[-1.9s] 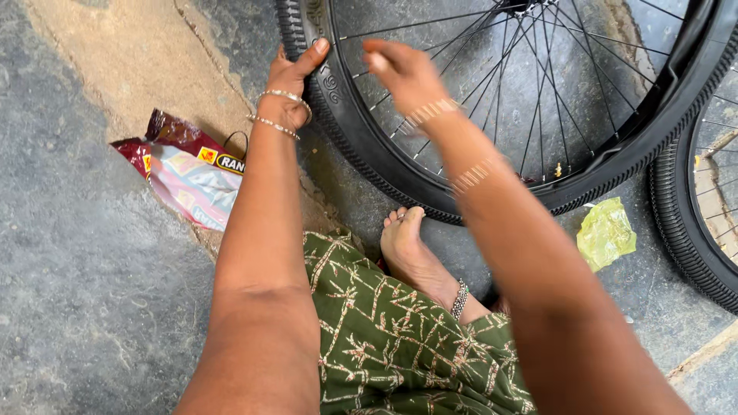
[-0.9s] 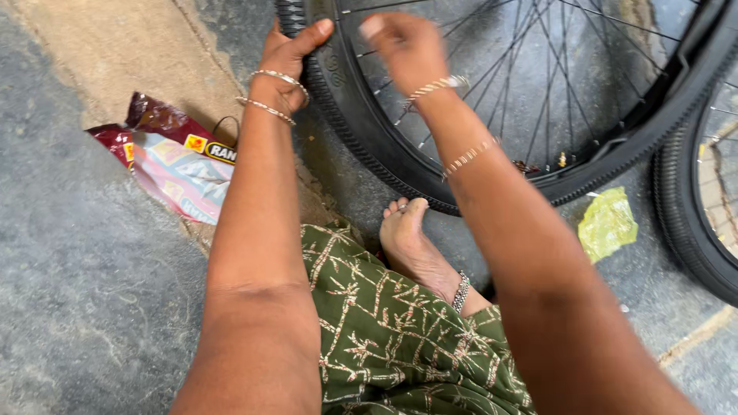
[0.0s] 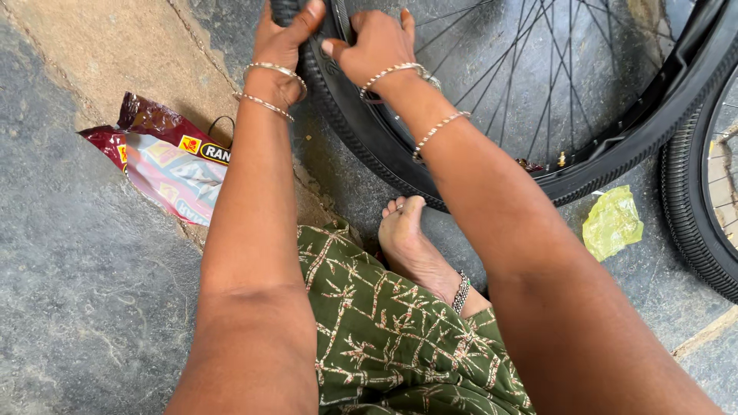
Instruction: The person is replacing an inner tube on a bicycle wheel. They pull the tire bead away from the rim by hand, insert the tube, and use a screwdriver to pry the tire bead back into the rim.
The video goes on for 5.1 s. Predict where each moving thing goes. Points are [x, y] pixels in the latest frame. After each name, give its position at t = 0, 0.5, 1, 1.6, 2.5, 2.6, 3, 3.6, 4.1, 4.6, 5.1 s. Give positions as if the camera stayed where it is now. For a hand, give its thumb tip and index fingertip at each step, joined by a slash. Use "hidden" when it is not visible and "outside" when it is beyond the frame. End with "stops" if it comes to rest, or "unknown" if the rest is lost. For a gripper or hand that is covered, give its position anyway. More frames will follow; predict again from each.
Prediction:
black spoked bicycle wheel with loose tire: [519, 46] [519, 26] [525, 34] [518, 50] [520, 19] [521, 21] [525, 33] [521, 43] [513, 57] [518, 61] [524, 67]
left hand: [321, 14]/outside [402, 100]/[365, 82] [387, 76]/[372, 55] [359, 58]/[339, 28] outside outside [336, 62]/[309, 80] [380, 92]/[370, 76] [371, 84]/[361, 63] [353, 73]/[347, 59] [344, 63]/[332, 60]

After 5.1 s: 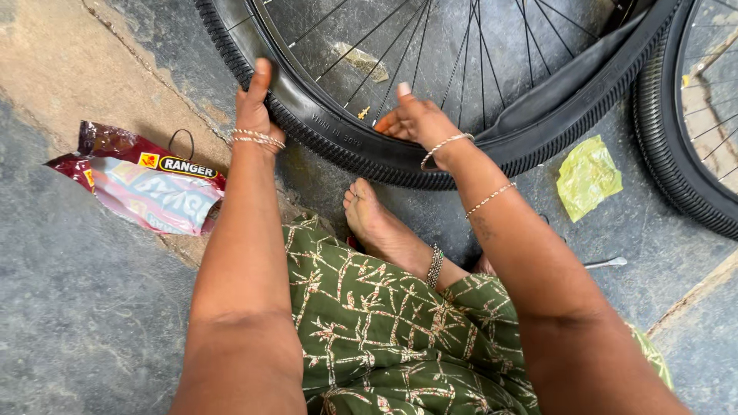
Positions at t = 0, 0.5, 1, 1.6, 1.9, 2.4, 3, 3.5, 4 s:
black spoked bicycle wheel with loose tire: [438, 35] [427, 33] [432, 27] [437, 16] [436, 17] [440, 22] [435, 23] [441, 35] [444, 38]
dark gray rubber inner tube: [553, 90] [553, 90] [553, 90] [553, 90] [553, 90] [553, 90] [553, 90] [511, 98] [496, 108]
left hand: [264, 68]/[264, 68] [291, 91]/[279, 87] [276, 83]/[275, 77] [281, 87]/[284, 81] [282, 88]/[281, 78] [270, 71]/[269, 60] [288, 88]/[280, 79] [293, 92]/[295, 77] [286, 82]/[282, 69]
right hand: [406, 82]/[382, 127] [394, 118]/[421, 138] [325, 90]/[319, 86] [316, 73]/[324, 98] [309, 84]/[317, 68] [289, 93]/[305, 72] [340, 87]/[353, 93] [333, 116]/[332, 102] [323, 108]/[330, 94]

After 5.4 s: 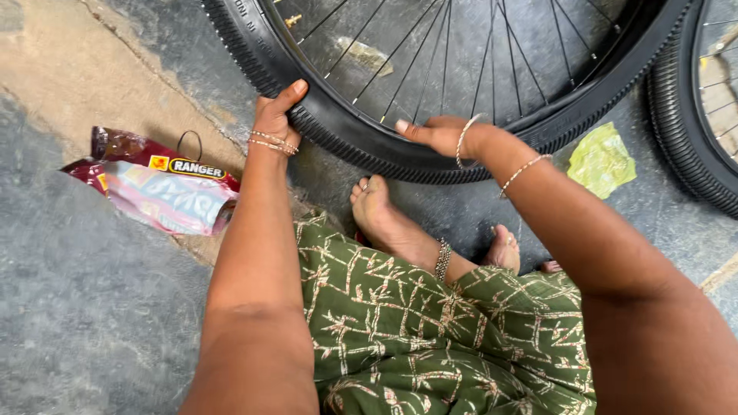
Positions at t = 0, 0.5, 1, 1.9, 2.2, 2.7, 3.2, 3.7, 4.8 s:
black spoked bicycle wheel with loose tire: [450, 32] [444, 28] [461, 19] [450, 6] [451, 9] [460, 6] [465, 13] [470, 14] [471, 3]
dark gray rubber inner tube: [542, 115] [579, 92] hidden hidden hidden hidden hidden hidden hidden
left hand: [302, 85]/[295, 64] [299, 78]/[296, 62] [303, 81]/[300, 65] [268, 52]/[260, 38] [268, 55]/[264, 42] [304, 65]/[284, 57] [305, 58]/[287, 53] [309, 60]/[289, 55] [276, 39]/[281, 27]
right hand: [404, 128]/[422, 140] [469, 123]/[503, 142] [393, 92]/[414, 98] [314, 96]/[335, 84] [307, 99]/[327, 82] [311, 84]/[326, 68] [359, 82]/[360, 60] [353, 114]/[357, 91] [383, 146]/[381, 121]

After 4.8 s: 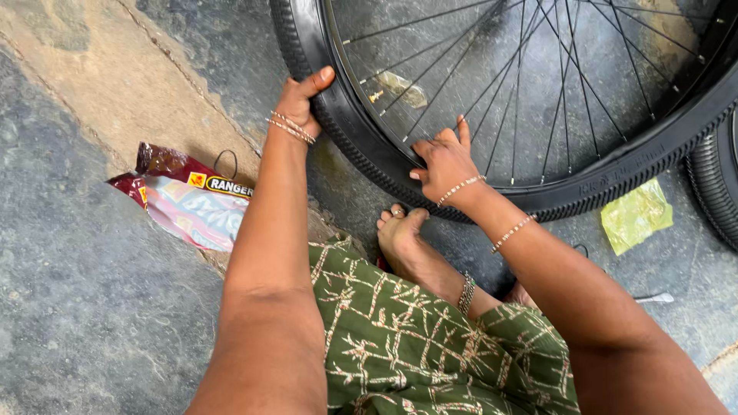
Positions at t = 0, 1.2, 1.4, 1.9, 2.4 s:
black spoked bicycle wheel with loose tire: [519, 52] [526, 38] [517, 52] [520, 55] [513, 39]
left hand: [329, 69]/[332, 57] [331, 84]/[332, 65] [332, 87]/[330, 64] [333, 87]/[334, 68] [330, 91]/[334, 76]
right hand: [416, 177]/[417, 152] [464, 197]/[451, 170] [462, 198]/[451, 174] [390, 89]/[391, 74] [319, 54]/[332, 51]

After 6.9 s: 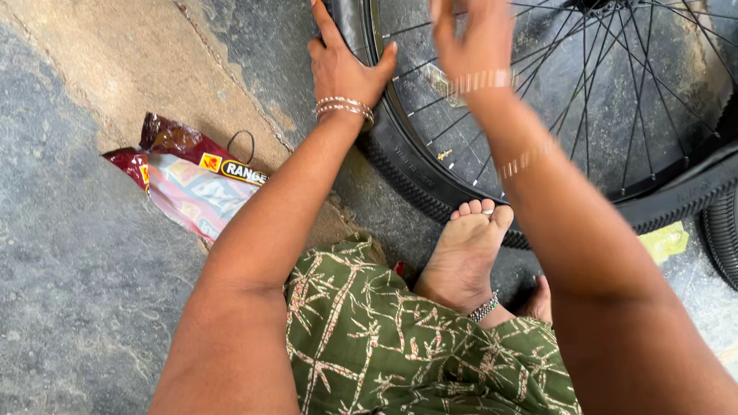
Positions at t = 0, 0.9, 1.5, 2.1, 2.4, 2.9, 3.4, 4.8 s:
black spoked bicycle wheel with loose tire: [559, 63] [589, 52] [591, 45] [574, 55] [584, 57] [597, 65] [601, 69] [604, 71]
left hand: [391, 49]/outside [371, 22]/[357, 2] outside outside unknown

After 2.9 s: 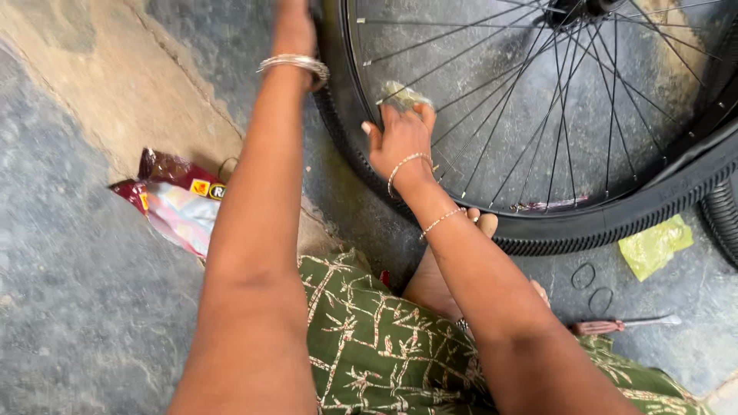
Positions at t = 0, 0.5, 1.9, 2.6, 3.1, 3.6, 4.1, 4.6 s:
black spoked bicycle wheel with loose tire: [553, 63] [559, 67] [555, 68] [557, 73] [556, 72] [563, 99] [464, 115] [529, 119]
left hand: outside [331, 122]/[329, 133] [381, 122]/[381, 113] [378, 121]/[379, 109] [368, 114]/[354, 110] [400, 143]/[395, 127] [379, 134]/[366, 122] [388, 160]/[365, 154]
right hand: [370, 126]/[384, 111] [366, 82]/[383, 74] [417, 139]/[430, 126] [400, 144]/[419, 145] [396, 126]/[413, 132] [408, 138]/[421, 126] [646, 304]/[646, 334] [623, 294]/[612, 298]

